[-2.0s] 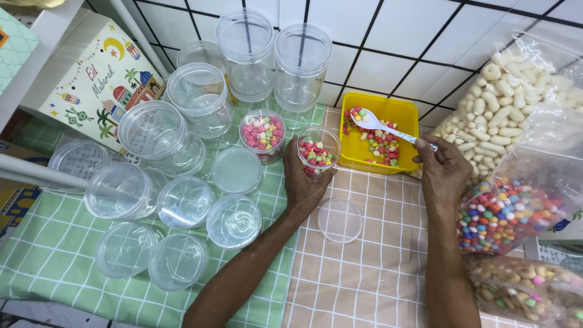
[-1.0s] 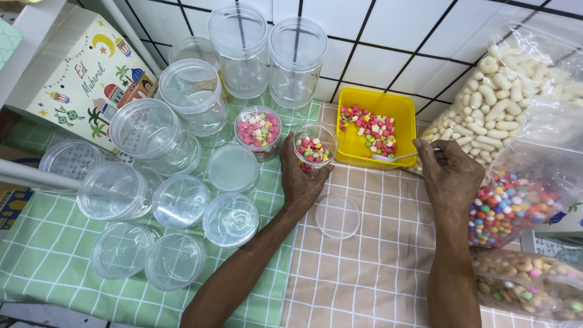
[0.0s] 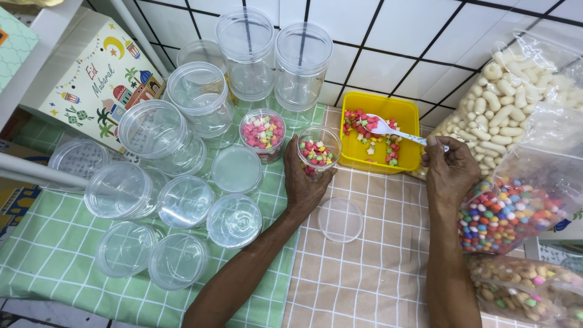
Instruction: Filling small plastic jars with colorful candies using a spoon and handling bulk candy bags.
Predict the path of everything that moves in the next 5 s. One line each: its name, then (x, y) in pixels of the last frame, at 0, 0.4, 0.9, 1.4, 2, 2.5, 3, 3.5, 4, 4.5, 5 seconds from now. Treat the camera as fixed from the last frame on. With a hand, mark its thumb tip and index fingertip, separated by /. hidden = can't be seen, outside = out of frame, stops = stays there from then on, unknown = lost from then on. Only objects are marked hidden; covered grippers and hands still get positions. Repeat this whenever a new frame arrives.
white plastic spoon: (401, 135) (364, 144) (398, 138) (404, 149) (404, 138) (400, 131) (392, 151) (384, 139) (376, 138) (395, 142) (391, 140)
right hand: (433, 136)/(438, 138) (394, 158)/(403, 153) (424, 143)/(432, 141) (420, 140)/(427, 144) (428, 140)/(431, 140) (433, 136)/(438, 137) (419, 141)/(425, 146) (412, 142)/(419, 139) (410, 148)/(419, 143) (414, 145)/(426, 147) (415, 141)/(420, 142)

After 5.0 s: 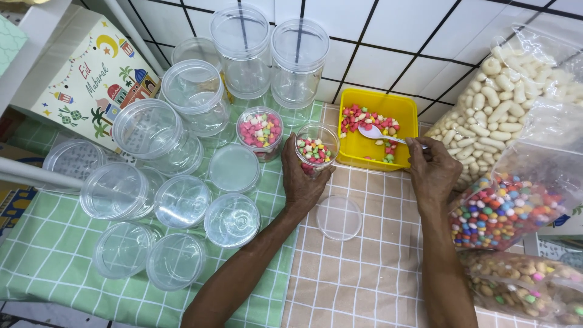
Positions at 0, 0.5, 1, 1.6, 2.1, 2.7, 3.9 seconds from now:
white plastic spoon: (389, 138) (386, 133) (391, 132) (377, 134) (385, 141) (377, 138) (349, 150)
right hand: (413, 138)/(418, 139) (412, 137)/(419, 135) (417, 136)/(424, 136) (415, 142)/(422, 140) (416, 140)/(422, 144) (401, 139)/(407, 137) (375, 160)/(376, 158)

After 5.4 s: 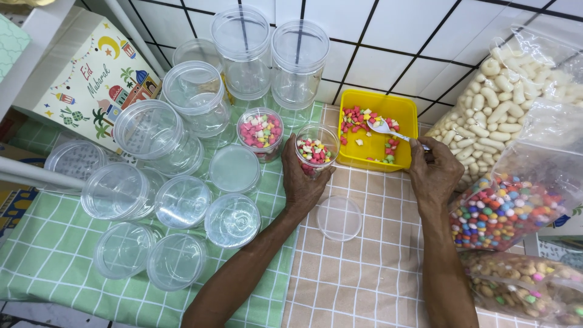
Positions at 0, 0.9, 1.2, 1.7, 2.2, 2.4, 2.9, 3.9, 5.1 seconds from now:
white plastic spoon: (394, 134) (388, 130) (391, 127) (355, 150) (383, 153) (372, 151) (379, 137) (386, 130) (390, 151)
right hand: (416, 140)/(420, 138) (412, 140)/(418, 136) (418, 138)/(426, 135) (387, 149)/(388, 154) (416, 141)/(417, 146) (399, 143)/(403, 148) (400, 142)/(405, 140) (414, 141)/(422, 137) (418, 143)/(421, 146)

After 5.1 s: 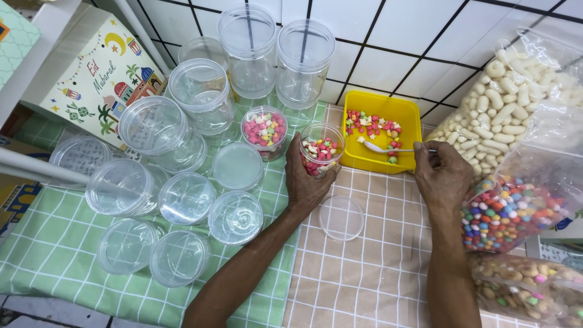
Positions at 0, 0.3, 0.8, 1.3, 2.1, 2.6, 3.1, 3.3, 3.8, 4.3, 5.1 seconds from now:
white plastic spoon: (394, 151) (385, 136) (389, 132) (382, 135) (404, 158) (404, 139) (396, 133) (395, 133) (372, 147) (386, 139) (385, 136)
right hand: (421, 143)/(424, 146) (402, 144)/(407, 140) (411, 141)/(419, 136) (416, 146)/(422, 144) (428, 146)/(433, 154) (417, 145)/(419, 143) (418, 141)/(423, 137) (420, 140)/(425, 137) (404, 150)/(410, 148) (423, 138)/(426, 142) (407, 142)/(410, 139)

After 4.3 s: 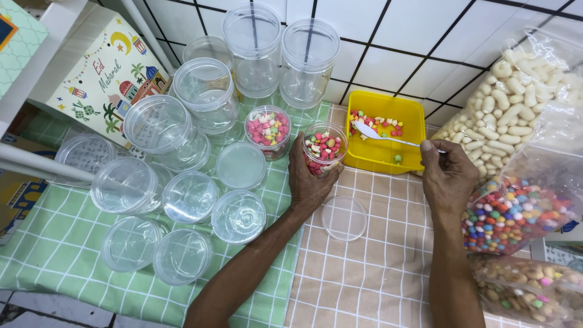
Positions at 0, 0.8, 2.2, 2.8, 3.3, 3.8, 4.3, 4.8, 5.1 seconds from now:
white plastic spoon: (390, 139) (389, 136) (375, 142) (378, 146) (375, 138) (377, 133) (383, 131) (392, 128) (377, 134)
right hand: (427, 138)/(430, 143) (411, 143)/(414, 139) (416, 145)/(415, 150) (405, 145)/(408, 146) (392, 145)/(396, 141) (391, 145)/(397, 141) (402, 143)/(409, 139) (414, 141)/(422, 137) (406, 147)/(415, 142)

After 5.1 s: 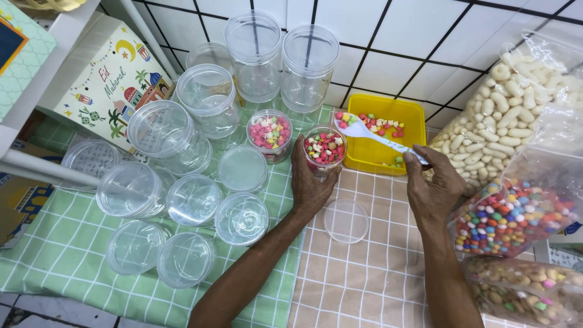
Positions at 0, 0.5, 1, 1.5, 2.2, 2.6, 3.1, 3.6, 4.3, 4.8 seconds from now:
white plastic spoon: (377, 138) (360, 151) (395, 152) (383, 137) (388, 132) (365, 147) (409, 150) (400, 139) (377, 138) (391, 137)
right hand: (406, 150)/(415, 145) (397, 150)/(395, 156) (418, 148)/(420, 149) (398, 147)/(403, 142) (408, 146)/(418, 138) (390, 158)/(398, 149) (424, 150)/(427, 149) (410, 151)/(410, 148) (398, 151)/(403, 144) (409, 148)/(411, 144)

